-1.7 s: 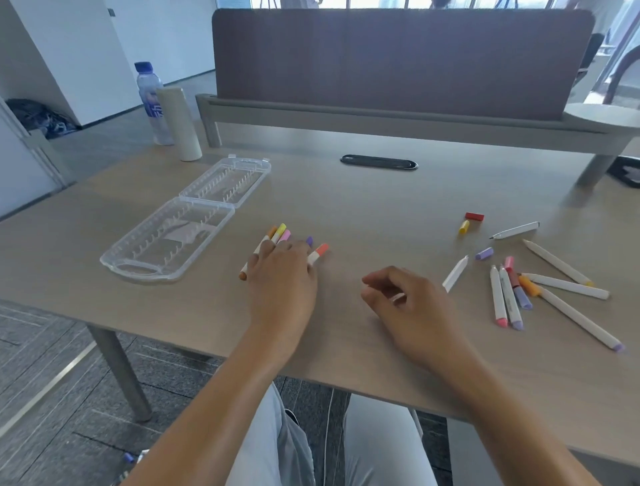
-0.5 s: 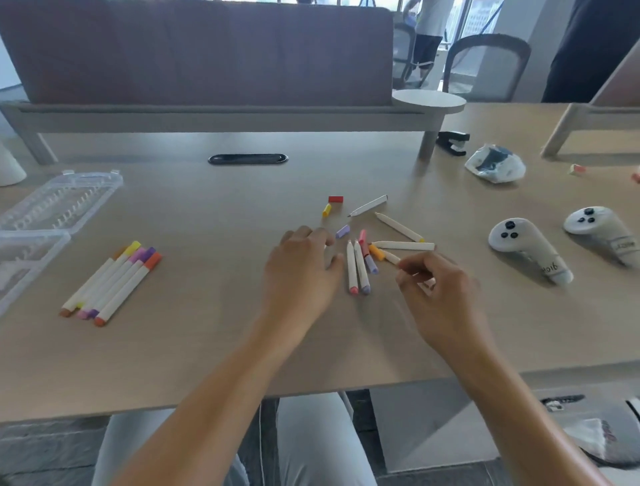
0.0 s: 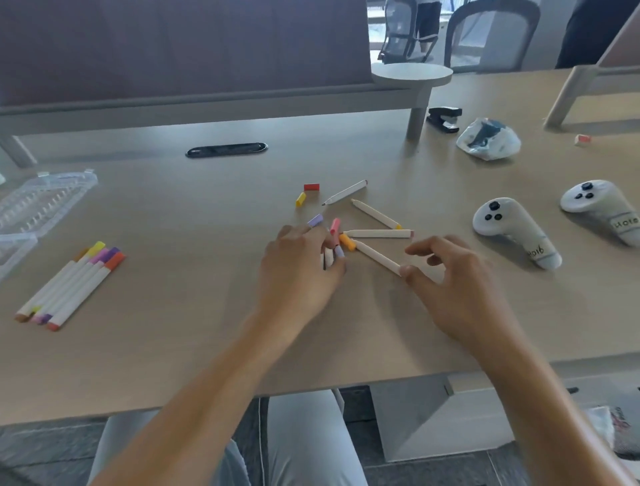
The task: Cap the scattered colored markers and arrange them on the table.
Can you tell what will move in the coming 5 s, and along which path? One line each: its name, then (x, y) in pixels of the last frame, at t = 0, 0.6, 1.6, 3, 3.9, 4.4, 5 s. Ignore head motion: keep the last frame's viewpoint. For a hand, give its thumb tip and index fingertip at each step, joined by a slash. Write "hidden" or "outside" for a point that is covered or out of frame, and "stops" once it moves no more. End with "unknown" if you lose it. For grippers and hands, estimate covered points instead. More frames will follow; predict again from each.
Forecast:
white marker with blue end: (329, 257) (322, 244) (282, 198) (317, 218) (292, 217) (280, 217) (263, 223)
blue marker cap: (339, 253) (339, 253) (339, 253) (339, 253) (339, 253) (323, 252) (316, 266)
white marker with lavender end: (380, 259) (388, 262) (377, 259) (357, 268) stops
white marker with pink end: (322, 260) (315, 239) (295, 261) stops
left hand: (339, 254)/(331, 252) (328, 246)/(308, 248) (283, 202)/(288, 213) (314, 222)/(322, 217) (291, 222)/(297, 218) (278, 225)/(283, 220) (267, 230)/(271, 225)
right hand: (403, 265)/(406, 254) (415, 274)/(417, 270) (364, 257)/(359, 258) (401, 277)/(388, 266) (348, 252)/(350, 246) (325, 248)/(336, 255) (316, 265)/(322, 265)

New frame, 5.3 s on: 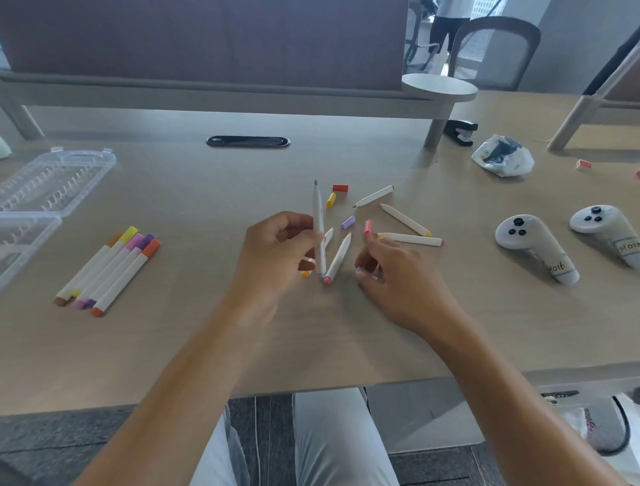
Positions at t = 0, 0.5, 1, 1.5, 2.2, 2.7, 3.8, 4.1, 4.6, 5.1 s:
white marker with blue end: (319, 228) (343, 256) (325, 251) (209, 277) (134, 268) (128, 274) stops
blue marker cap: (358, 271) (382, 215) (345, 219) (236, 230) (152, 248) stops
white marker with lavender end: (395, 271) (395, 271) (395, 271) (395, 271) (395, 271) (390, 279) (360, 231) (310, 205) (308, 207) (284, 261)
lavender marker cap: (348, 222) (348, 222) (348, 222) (348, 222) (348, 222) (348, 222) (348, 224) (347, 224) (351, 203) (327, 218)
left hand: (318, 236)/(321, 231) (337, 262)/(348, 248) (321, 262)/(336, 247) (209, 282)/(217, 271) (123, 275)/(120, 257) (289, 241)/(283, 231) (373, 223)/(372, 227) (311, 200)/(314, 206) (305, 202)/(308, 208) (274, 257)/(284, 252)
right hand: (360, 270)/(360, 270) (393, 202)/(390, 194) (358, 210)/(354, 204) (234, 224)/(227, 217) (218, 288)/(220, 296) (359, 267)/(356, 280) (414, 243)/(413, 244) (349, 216)/(362, 205) (345, 209)/(350, 204) (335, 220)/(325, 211)

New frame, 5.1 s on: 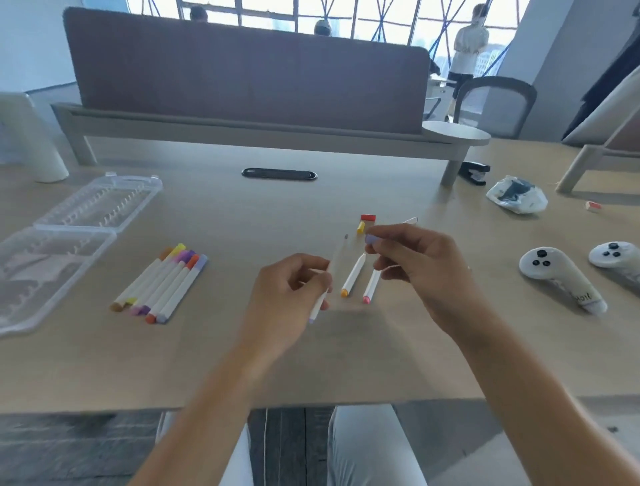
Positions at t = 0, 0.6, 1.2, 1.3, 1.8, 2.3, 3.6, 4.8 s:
white marker with lavender end: (329, 279) (244, 295) (235, 298) (236, 296) (193, 291) (194, 278) (185, 292) (185, 292)
lavender marker cap: (371, 240) (279, 266) (254, 269) (252, 269) (209, 274) (206, 266) stops
white marker with orange end: (353, 275) (353, 275) (353, 275) (353, 275) (353, 275) (353, 275) (357, 248) (373, 228)
left hand: (323, 273)/(334, 268) (229, 303)/(239, 298) (231, 305)/(236, 300) (231, 306)/(236, 300) (192, 289)/(185, 272) (176, 292)/(184, 276) (355, 247)/(358, 245) (371, 231)/(374, 230)
right hand: (379, 241)/(370, 233) (296, 261)/(271, 261) (262, 271)/(255, 263) (260, 272)/(252, 264) (258, 297)/(251, 296) (251, 309)/(247, 312) (402, 273)/(400, 283) (410, 278)/(414, 269)

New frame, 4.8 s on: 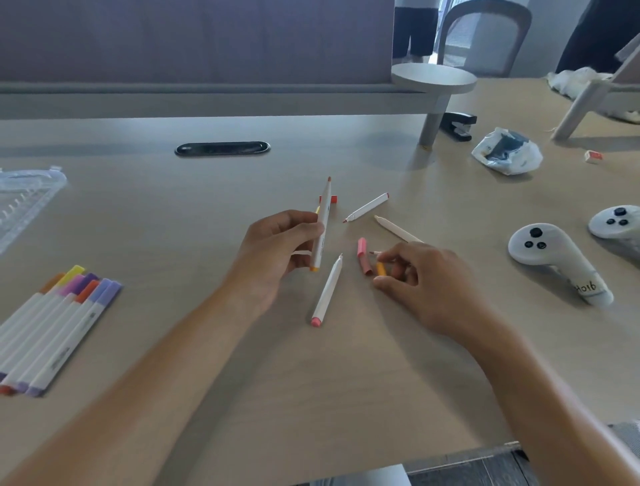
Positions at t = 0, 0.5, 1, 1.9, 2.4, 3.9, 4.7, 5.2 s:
white marker with orange end: (322, 225) (349, 245) (354, 260) (358, 258) (310, 254) (76, 340) stops
orange marker cap: (381, 269) (397, 233) (398, 237) (394, 236) (337, 230) (117, 292) stops
white marker with pink end: (327, 291) (327, 291) (327, 291) (327, 291) (327, 291) (327, 291) (333, 257) (335, 225)
left hand: (322, 229)/(326, 226) (338, 251)/(344, 245) (344, 258)/(351, 256) (348, 262)/(362, 251) (300, 256)/(309, 245) (300, 267)/(294, 257) (334, 252)/(334, 244) (337, 221)/(338, 217)
right hand: (376, 281)/(381, 269) (404, 239)/(394, 222) (406, 240)/(393, 231) (401, 241)/(395, 218) (339, 254)/(335, 208) (376, 289)/(373, 275) (391, 302)/(390, 299) (375, 252)/(381, 230)

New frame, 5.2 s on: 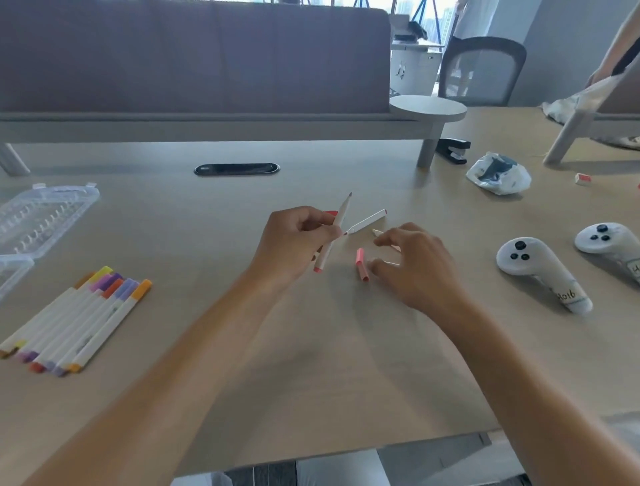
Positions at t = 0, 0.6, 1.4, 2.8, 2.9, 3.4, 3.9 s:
white marker with pink end: (334, 233) (320, 241) (340, 256) (304, 245) (282, 253) (127, 316) (121, 325)
pink marker cap: (360, 256) (357, 245) (363, 224) (318, 223) (299, 232) (147, 294) (148, 294)
left hand: (336, 230)/(337, 227) (323, 238)/(323, 234) (340, 259)/(342, 256) (303, 253)/(304, 249) (281, 258)/(282, 253) (111, 315)/(116, 310) (268, 285)/(263, 281)
right hand: (371, 259)/(377, 240) (351, 252)/(359, 248) (357, 233)/(368, 216) (336, 259)/(335, 229) (317, 274)/(318, 251) (214, 348)/(225, 317) (319, 326)/(322, 331)

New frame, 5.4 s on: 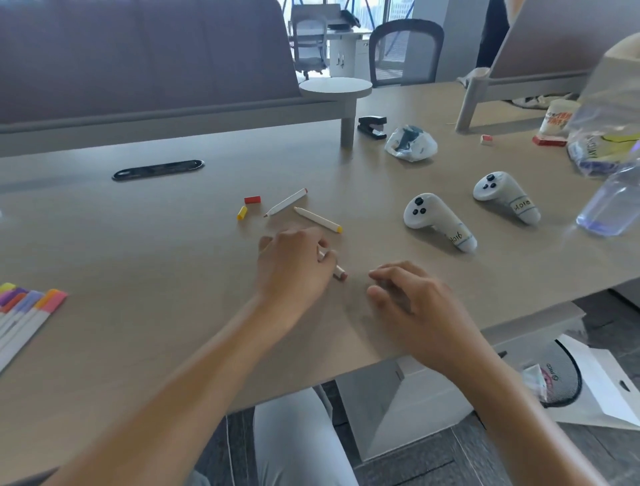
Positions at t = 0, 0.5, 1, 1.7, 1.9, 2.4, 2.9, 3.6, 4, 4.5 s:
white marker with dusty red end: (329, 263) (346, 257) (350, 236) (217, 218) (228, 211) (235, 223) (248, 241) (244, 233) (243, 234) (236, 234)
dusty red marker cap: (283, 247) (283, 247) (283, 247) (283, 247) (283, 247) (284, 235) (266, 185) (250, 197) (252, 202) (241, 201)
left hand: (328, 244)/(329, 241) (342, 270)/(349, 257) (345, 243)/(349, 240) (212, 212)/(218, 213) (224, 205)/(229, 208) (228, 220)/(233, 219) (245, 234)/(243, 234) (240, 231)/(243, 227) (241, 232)/(242, 227) (235, 235)/(236, 228)
right hand: (374, 289)/(369, 279) (390, 271)/(388, 277) (390, 273)/(391, 276) (289, 258)/(297, 237) (279, 256)/(290, 233) (280, 244)/(282, 234) (267, 196)/(264, 175) (256, 220)/(249, 187) (266, 225)/(252, 192) (259, 236)/(237, 190)

